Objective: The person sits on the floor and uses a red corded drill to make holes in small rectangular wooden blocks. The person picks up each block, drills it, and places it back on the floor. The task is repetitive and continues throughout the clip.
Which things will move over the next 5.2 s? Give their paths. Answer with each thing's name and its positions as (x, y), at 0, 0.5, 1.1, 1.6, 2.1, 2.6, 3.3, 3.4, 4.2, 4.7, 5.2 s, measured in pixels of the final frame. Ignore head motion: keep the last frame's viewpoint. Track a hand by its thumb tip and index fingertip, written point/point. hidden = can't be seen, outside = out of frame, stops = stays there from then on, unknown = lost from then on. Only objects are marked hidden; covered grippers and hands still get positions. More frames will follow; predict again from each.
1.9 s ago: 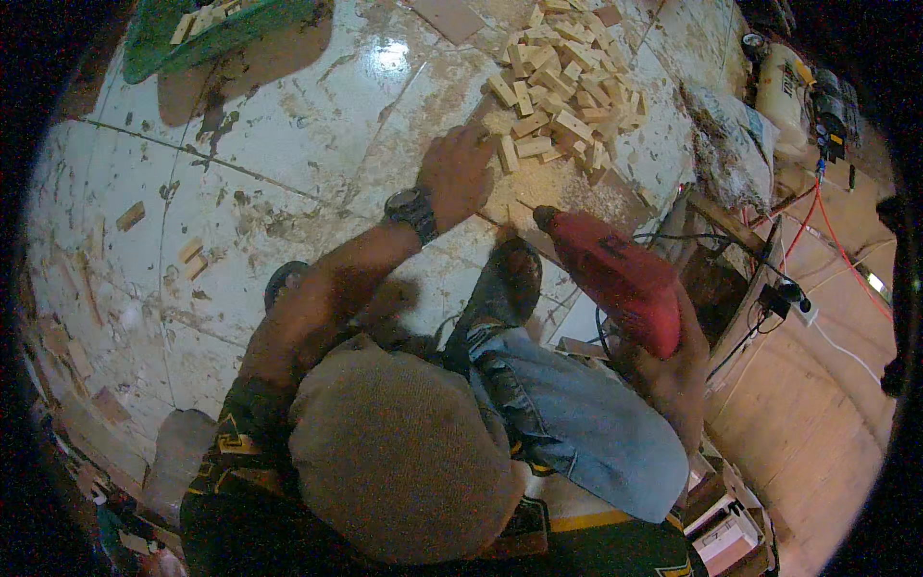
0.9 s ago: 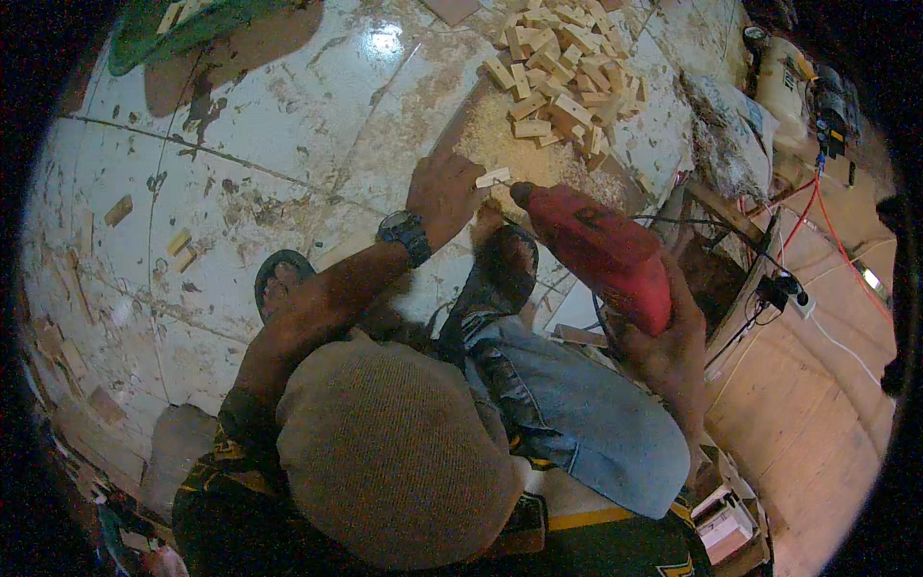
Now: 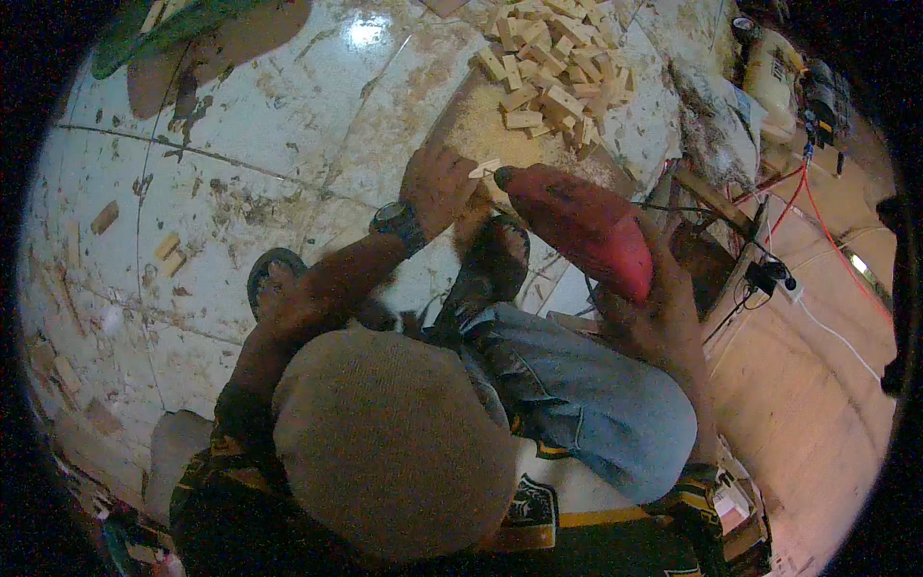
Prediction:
red corded drill: (580, 225) (577, 224) (574, 223) (576, 223) (608, 233) (601, 234) (597, 228) (598, 224) (591, 202) (582, 211) (616, 263)
left hand: (470, 183)/(469, 170) (472, 182)/(470, 167) (471, 181)/(470, 168) (471, 182)/(471, 166) (476, 184)/(474, 170) (471, 177)/(466, 170) (470, 176)/(464, 173) (470, 177)/(464, 174) (472, 175)/(464, 171) (469, 182)/(461, 176) (490, 173)/(479, 154)
right hand: (606, 290)/(628, 214) (599, 284)/(622, 206) (594, 283)/(617, 202) (601, 290)/(614, 202) (628, 303)/(661, 211) (621, 308)/(651, 227) (620, 297)/(649, 217) (622, 293)/(648, 214) (619, 267)/(625, 185) (614, 281)/(630, 196) (624, 325)/(654, 264)

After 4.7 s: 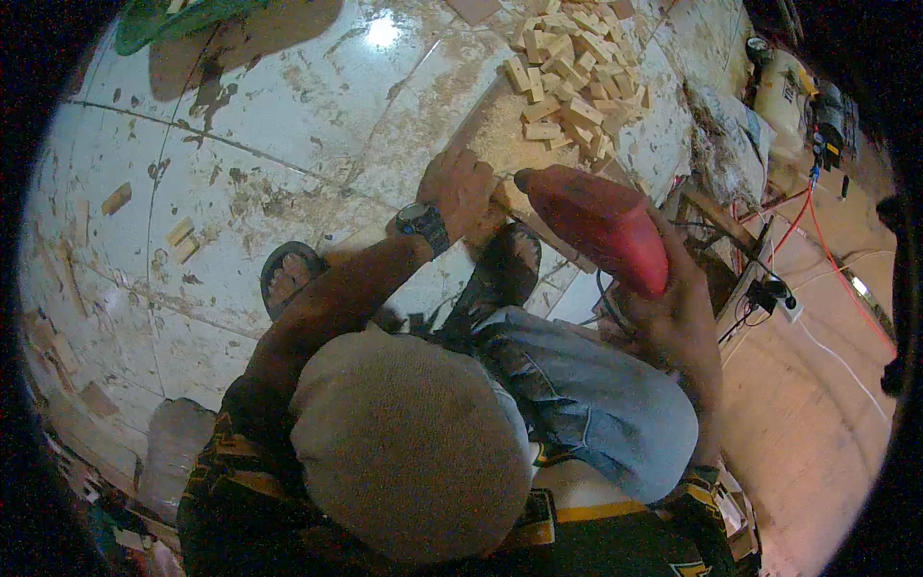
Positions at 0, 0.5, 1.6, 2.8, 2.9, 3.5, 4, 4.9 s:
red corded drill: (598, 224) (626, 275) (618, 260) (607, 226) (607, 225) (587, 261) (590, 311) (570, 332)
small wooden block: hidden (505, 170) (501, 189) (494, 165) (495, 165) (500, 175) (491, 207) (491, 207)
small wooden block: hidden hidden hidden (493, 177) (494, 178) (496, 205) (498, 221) (494, 255)
left hand: (485, 188)/(479, 182) (508, 181)/(498, 162) (473, 197)/(474, 154) (490, 189)/(488, 161) (490, 189)/(489, 162) (484, 211)/(488, 186) (490, 234)/(483, 206) (484, 267)/(482, 243)
right hand: (625, 292)/(644, 212) (631, 335)/(662, 278) (625, 331)/(658, 272) (623, 294)/(653, 220) (623, 293)/(652, 218) (601, 325)/(631, 250) (599, 366)/(631, 305) (585, 380)/(607, 327)

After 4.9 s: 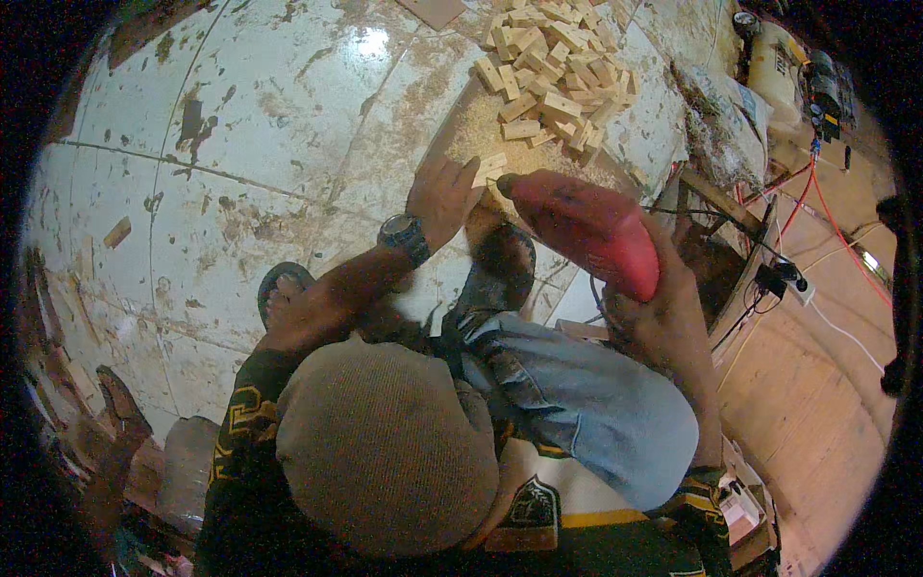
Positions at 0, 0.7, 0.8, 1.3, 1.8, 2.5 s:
red corded drill: (586, 228) (566, 276) (563, 284) (549, 298) (599, 333) (574, 325)
small wooden block: (492, 162) (492, 162) (492, 162) (492, 162) (481, 195) hidden
small wooden block: (487, 176) (485, 203) (484, 208) (485, 221) (490, 250) hidden
left hand: (478, 192)/(472, 164) (478, 218)/(475, 189) (479, 221)/(476, 193) (473, 235)/(474, 208) (489, 254)/(473, 226) (482, 264)/(484, 247)
right hand: (615, 293)/(631, 218) (589, 328)/(606, 251) (586, 336)/(601, 259) (569, 343)/(581, 278) (604, 388)/(638, 335) (578, 385)/(607, 346)

